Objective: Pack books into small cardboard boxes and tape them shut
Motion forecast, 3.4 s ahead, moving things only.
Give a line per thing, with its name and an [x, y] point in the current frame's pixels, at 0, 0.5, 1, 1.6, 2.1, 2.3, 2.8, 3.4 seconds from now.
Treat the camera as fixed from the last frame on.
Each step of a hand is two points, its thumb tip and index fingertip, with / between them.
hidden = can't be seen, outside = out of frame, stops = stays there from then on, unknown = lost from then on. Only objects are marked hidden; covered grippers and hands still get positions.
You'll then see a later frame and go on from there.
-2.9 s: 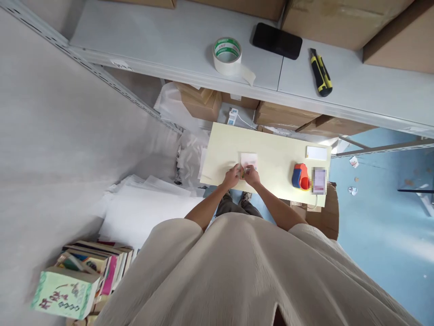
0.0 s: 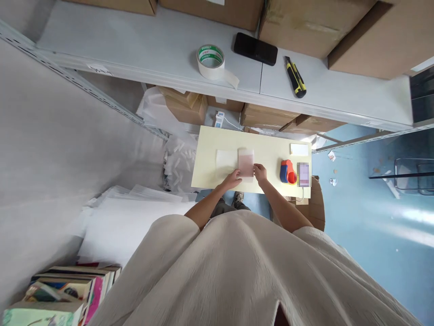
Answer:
small book with orange cover: [245, 163] [229, 165] [229, 165] [220, 155] [210, 144] [210, 145] [214, 147] [214, 147]
translucent white foam wrap: [245, 162] [229, 165] [229, 164] [220, 154] [210, 143] [209, 144] [214, 147] [214, 147]
left hand: [241, 180]/[243, 171] [214, 167]/[214, 163] [222, 169]/[221, 166] [217, 162]/[214, 155] [207, 152]/[205, 145] [203, 155]/[201, 147] [205, 165]/[203, 156] [211, 216]/[207, 208]

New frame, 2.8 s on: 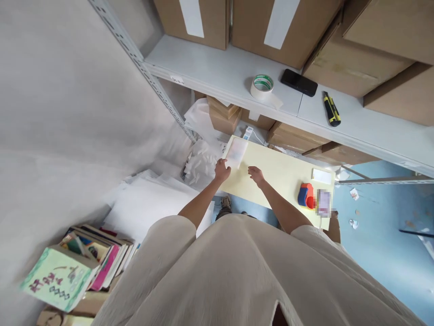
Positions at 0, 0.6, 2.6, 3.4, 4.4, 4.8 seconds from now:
left hand: [228, 169]/[228, 161] [224, 217]/[221, 209] outside outside outside outside
right hand: [246, 169]/[247, 168] [239, 201]/[238, 198] unknown

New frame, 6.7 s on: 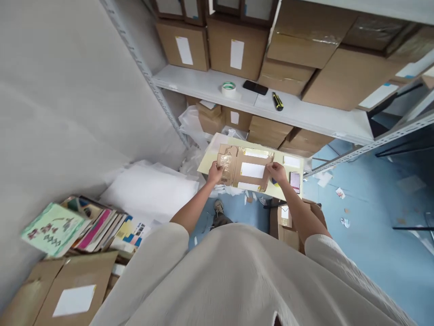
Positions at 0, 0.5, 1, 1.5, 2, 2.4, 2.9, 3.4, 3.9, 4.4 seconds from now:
small cardboard box with white label: [245, 168] [255, 148] [252, 148] [251, 149] [252, 149] stops
left hand: [222, 167]/[221, 164] [237, 140]/[237, 139] [242, 140]/[238, 138] [240, 146]/[239, 139] [237, 147]/[241, 138] [243, 151]/[242, 137] [242, 147]/[242, 143] [250, 154]/[251, 149] stops
right hand: [266, 164]/[271, 169] [272, 151]/[276, 157] [266, 157]/[267, 151] [262, 159]/[266, 146] [266, 152]/[265, 149] [264, 153]/[274, 143] [265, 155]/[268, 152] [266, 155]/[266, 152] [279, 166]/[277, 166] [284, 178]/[284, 176]

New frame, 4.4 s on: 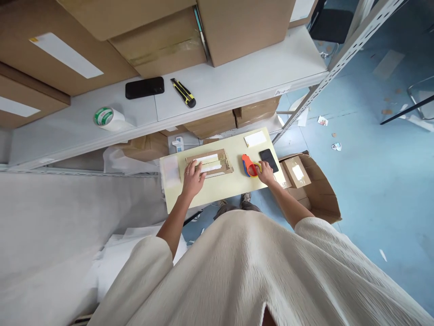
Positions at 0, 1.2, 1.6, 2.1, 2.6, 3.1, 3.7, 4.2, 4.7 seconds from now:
small cardboard box with white label: [209, 164] [215, 163] [217, 163] [222, 167] [221, 168] stops
blue and orange tape dispenser: [250, 166] [247, 148] [224, 149] [223, 157] [229, 160] [226, 161] [223, 161] stops
left hand: [205, 173]/[203, 162] [205, 173]/[206, 163] [207, 171]/[208, 160] [211, 177]/[212, 167] [203, 171]/[206, 164] [210, 162]/[206, 158] [202, 165]/[193, 159] [191, 171]/[183, 167] [197, 171]/[192, 167]
right hand: [257, 167]/[257, 162] [251, 156]/[251, 156] [226, 150]/[229, 152] [223, 155]/[228, 158] [228, 172]/[232, 162] [226, 173]/[230, 163] [227, 174]/[226, 162] [225, 173]/[227, 162] [224, 172]/[224, 163]

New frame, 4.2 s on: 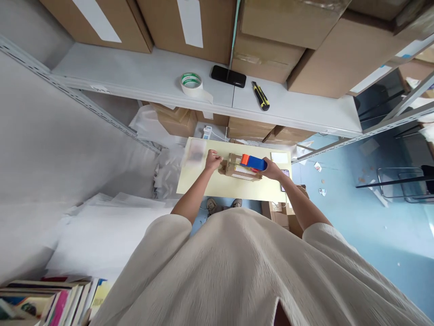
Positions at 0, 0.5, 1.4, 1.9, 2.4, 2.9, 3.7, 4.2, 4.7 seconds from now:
blue and orange tape dispenser: [254, 163] [248, 164] [249, 164] [251, 164] [277, 170] [286, 174] [277, 170] [277, 176] [279, 170]
left hand: [222, 160]/[216, 154] [223, 163]/[219, 157] [234, 169]/[237, 154] [236, 172]/[238, 156] [235, 171]/[237, 155] stops
right hand: [257, 174]/[260, 164] [256, 172]/[257, 165] [256, 173]/[257, 164] [258, 173]/[259, 165] [281, 179]/[283, 173] [291, 182]/[288, 176] [275, 177]/[272, 169] [274, 181]/[271, 174] [274, 176]/[274, 176]

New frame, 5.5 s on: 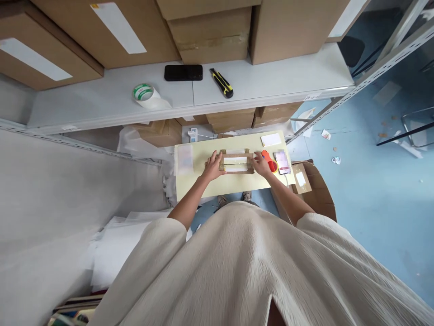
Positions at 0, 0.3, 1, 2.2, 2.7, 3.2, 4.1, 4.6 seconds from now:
small cardboard box with white label: [237, 163] [230, 158] stops
left hand: [227, 173]/[222, 152] [219, 166]/[217, 153] [214, 166]/[215, 161] [204, 162]/[206, 156] [217, 169]/[219, 163] [221, 174]/[220, 163] [203, 167]/[206, 161] [183, 167]/[175, 163]
right hand: [252, 158]/[253, 153] [242, 156]/[247, 149] [241, 157]/[245, 156] [249, 153]/[248, 151] [241, 162]/[240, 162] [238, 172]/[234, 152] [241, 171]/[232, 147] [241, 171]/[233, 145]

